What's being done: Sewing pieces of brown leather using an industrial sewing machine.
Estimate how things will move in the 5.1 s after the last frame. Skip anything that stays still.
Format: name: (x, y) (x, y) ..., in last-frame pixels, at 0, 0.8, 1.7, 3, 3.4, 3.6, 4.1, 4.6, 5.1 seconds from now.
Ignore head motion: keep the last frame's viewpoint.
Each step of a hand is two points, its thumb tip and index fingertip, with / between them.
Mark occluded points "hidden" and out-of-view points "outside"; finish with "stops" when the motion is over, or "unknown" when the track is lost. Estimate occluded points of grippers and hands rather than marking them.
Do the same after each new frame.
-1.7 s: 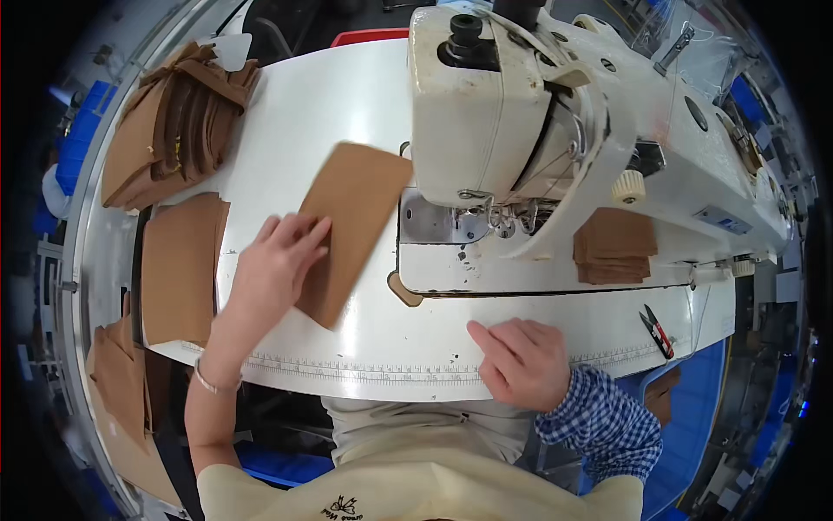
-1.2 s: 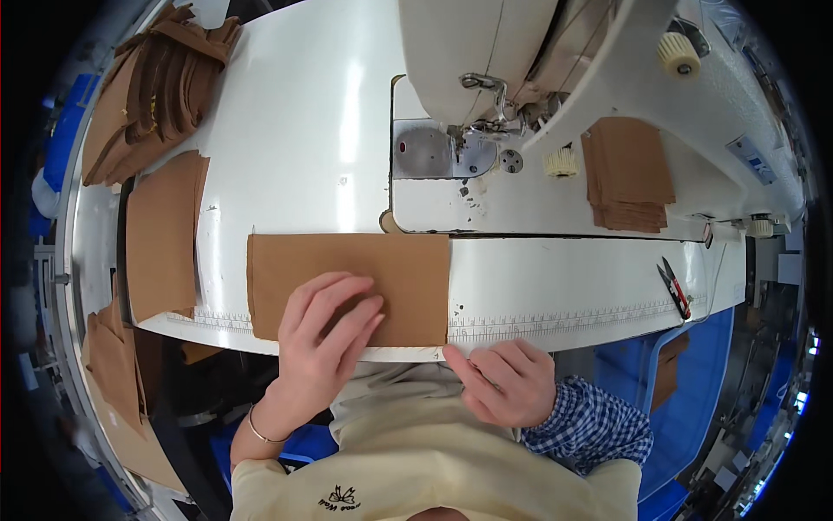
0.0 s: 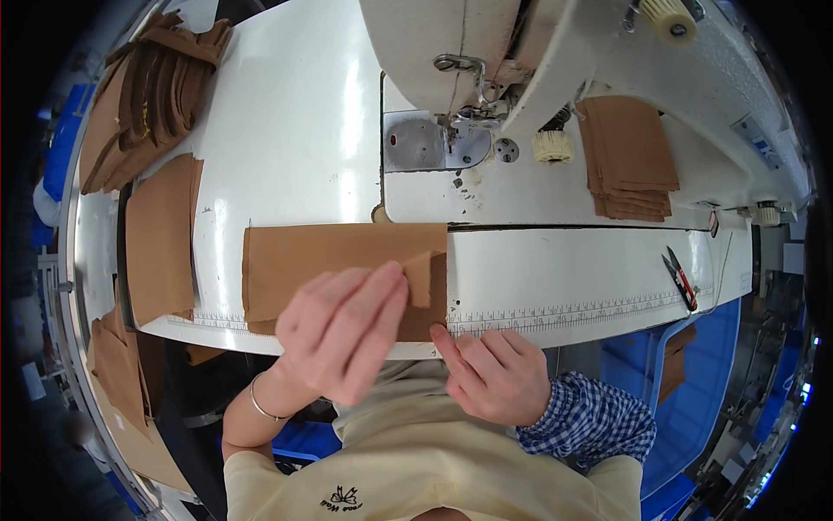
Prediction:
brown leather piece: (345, 280) (350, 277) (349, 277) (352, 288) (357, 292) (354, 290) (354, 262) (350, 280) (358, 209)
left hand: (385, 311)/(388, 280) (398, 345)/(412, 322) (396, 345)/(412, 322) (415, 298)/(438, 247) (284, 287)/(285, 227) (283, 263)/(287, 228) (425, 258)/(443, 220) (419, 282)/(436, 242) (428, 209)/(450, 168)
right hand: (467, 367)/(440, 331) (462, 371)/(448, 333) (464, 384)/(454, 344) (465, 370)/(453, 327) (479, 365)/(462, 327) (476, 364)/(459, 328) (471, 342)/(458, 301) (473, 359)/(457, 322) (486, 289)/(460, 247)

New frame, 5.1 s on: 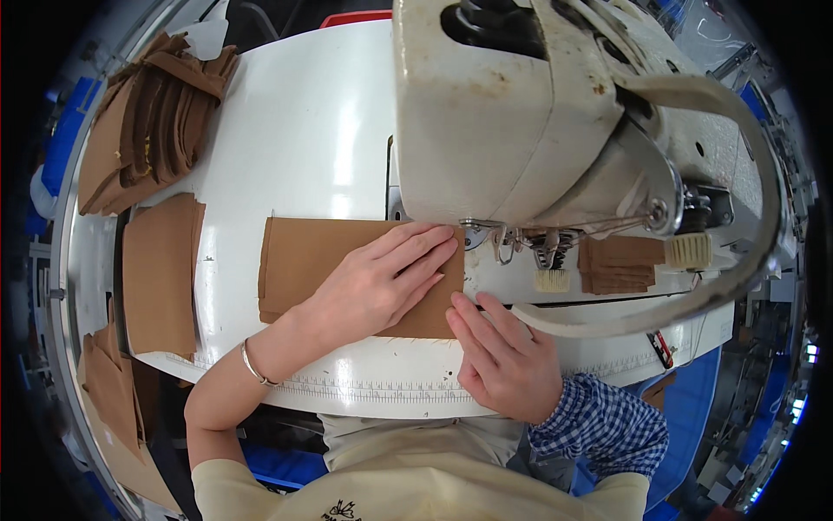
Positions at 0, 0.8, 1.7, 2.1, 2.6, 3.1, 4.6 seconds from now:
brown leather piece: (361, 276) (361, 267) (362, 266) (361, 265) (359, 201) (355, 193) (607, 242)
left hand: (427, 279)/(451, 243) (428, 273)/(451, 236) (419, 302)/(446, 270) (398, 328)/(443, 302) (391, 263)/(441, 236) (387, 259)/(442, 232) (182, 323)/(178, 312)
right hand: (477, 353)/(455, 317) (471, 348)/(461, 304) (479, 347)/(465, 304) (485, 345)/(459, 307) (485, 281)/(467, 247) (481, 274)/(474, 249) (604, 202)/(613, 175)

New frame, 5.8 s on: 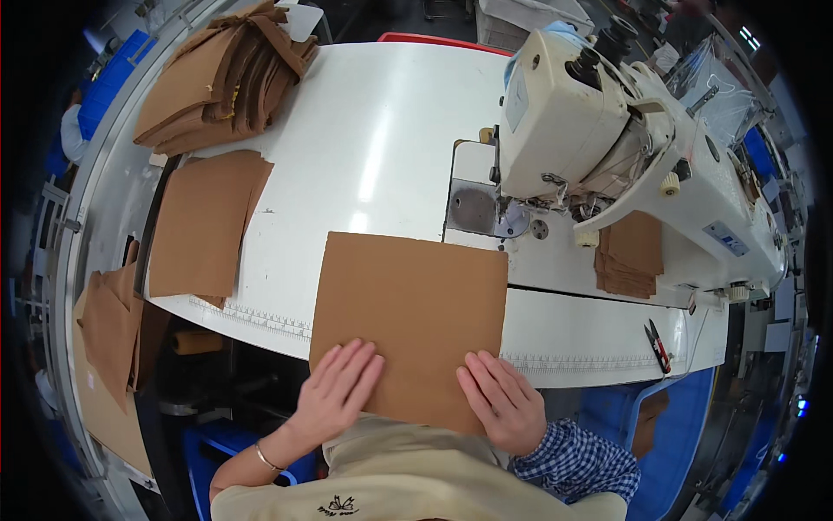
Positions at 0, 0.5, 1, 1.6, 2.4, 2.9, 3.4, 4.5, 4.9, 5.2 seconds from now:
brown leather piece: (409, 326) (392, 339) (386, 334) (390, 333) (388, 332) (411, 239) (414, 228) (418, 226) (421, 202) (422, 173)
left hand: (365, 392)/(374, 361) (325, 346)/(309, 297) (447, 321)/(435, 295) (442, 318)/(435, 307) (431, 346)/(461, 320) (464, 260)/(485, 233) (471, 249)/(488, 226) (450, 298)/(483, 275) (447, 266)/(486, 250) (432, 239)/(483, 221)
right hand: (477, 395)/(464, 370) (471, 353)/(478, 330) (453, 362)/(461, 337) (465, 361)/(466, 336) (466, 368)/(474, 343) (493, 286)/(491, 253) (501, 277)/(498, 239) (513, 314)/(502, 273) (517, 295)/(496, 255) (519, 266)/(511, 241)

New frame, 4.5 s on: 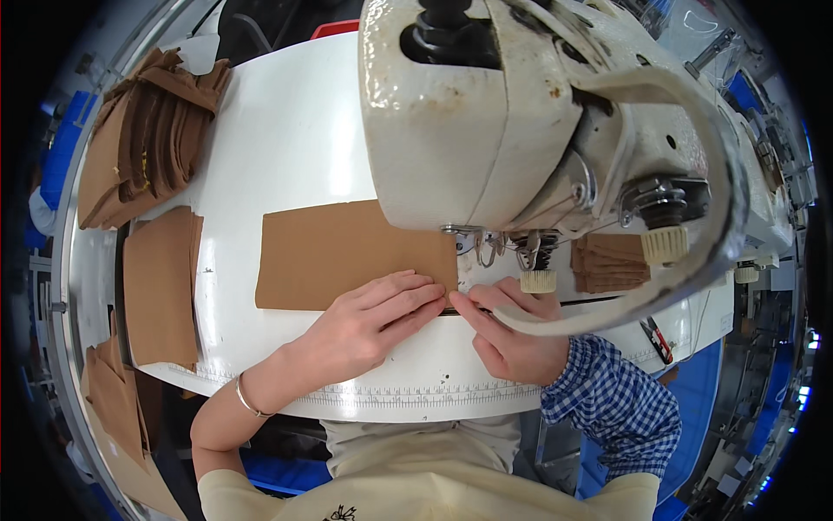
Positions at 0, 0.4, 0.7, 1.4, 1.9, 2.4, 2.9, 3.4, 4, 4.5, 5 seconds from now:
brown leather piece: (357, 255) (355, 226) (350, 192) (349, 189) (346, 188) (341, 360) stops
left hand: (406, 328)/(439, 299) (398, 292)/(438, 268) (379, 262)/(431, 233) (380, 250)/(428, 226) (342, 208)/(349, 175) (347, 368)/(333, 350) (378, 413)/(393, 398) (384, 417)/(400, 403) (390, 417)/(407, 398) (393, 415)/(410, 396) (396, 412)/(407, 395)
right hand: (482, 332)/(460, 292) (486, 309)/(452, 271) (482, 277)/(469, 250) (480, 283)/(471, 249) (485, 291)/(465, 258) (459, 441)/(437, 413) (457, 442)/(428, 416) (448, 434)/(431, 415) stops

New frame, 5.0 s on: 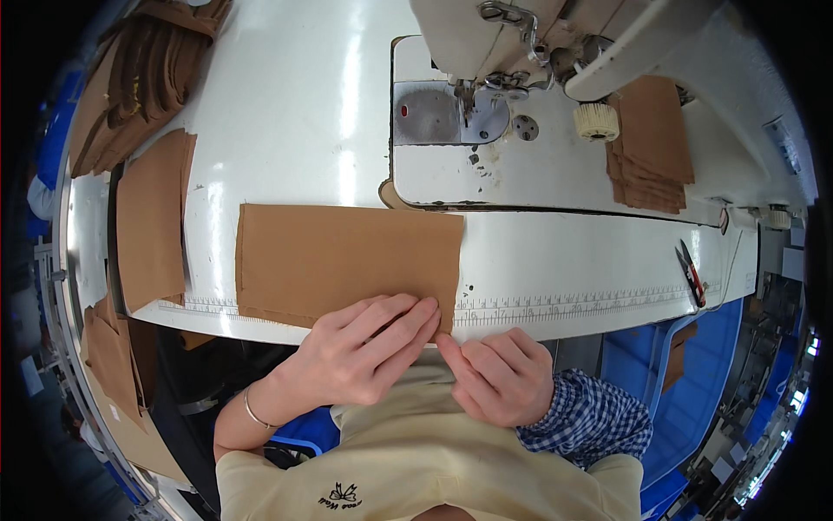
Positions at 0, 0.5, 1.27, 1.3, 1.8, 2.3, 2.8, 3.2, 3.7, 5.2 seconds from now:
brown leather piece: (348, 267) (351, 266) (357, 226) (357, 217) (364, 178) (363, 176) (364, 176) (364, 145) (361, 103) (342, 279)
left hand: (407, 339)/(421, 316) (421, 275)/(449, 229) (436, 231)/(450, 190) (437, 220)/(452, 180) (443, 184)/(463, 140) (441, 179)/(460, 134) (421, 240)/(459, 209) (412, 214)/(460, 180) (391, 163)/(451, 130) (338, 335)/(328, 302)
right hand: (465, 373)/(449, 336) (470, 363)/(458, 321) (480, 319)/(472, 279) (482, 308)/(472, 266) (490, 275)/(479, 224) (492, 273)/(479, 219) (512, 274)/(489, 220) (512, 235)/(474, 182) (511, 185)/(471, 132) (472, 318)/(453, 298)

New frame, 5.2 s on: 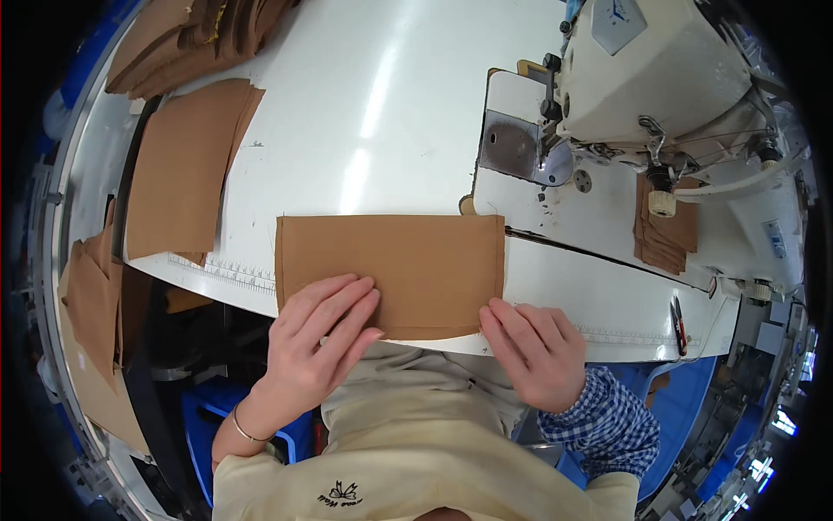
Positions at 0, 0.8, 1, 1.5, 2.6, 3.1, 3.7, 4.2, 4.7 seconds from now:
brown leather piece: (391, 276) (450, 365) (440, 384) (454, 391) (499, 391) (493, 396) (486, 380) (477, 266) (456, 309)
left hand: (374, 330)/(375, 296) (449, 356)/(464, 322) (436, 346)/(454, 324) (460, 377)/(466, 346) (391, 405)/(399, 371) (382, 410)/(391, 392) (381, 398)/(389, 381) (400, 361)/(401, 309) (380, 314)/(369, 280)
right hand: (501, 335)/(493, 313) (473, 363)/(474, 346) (478, 361)/(481, 344) (501, 345)/(530, 326) (617, 309)/(609, 307) (617, 302)/(609, 309) (614, 292)/(603, 295) (605, 285)/(608, 258) (473, 288)/(480, 266)

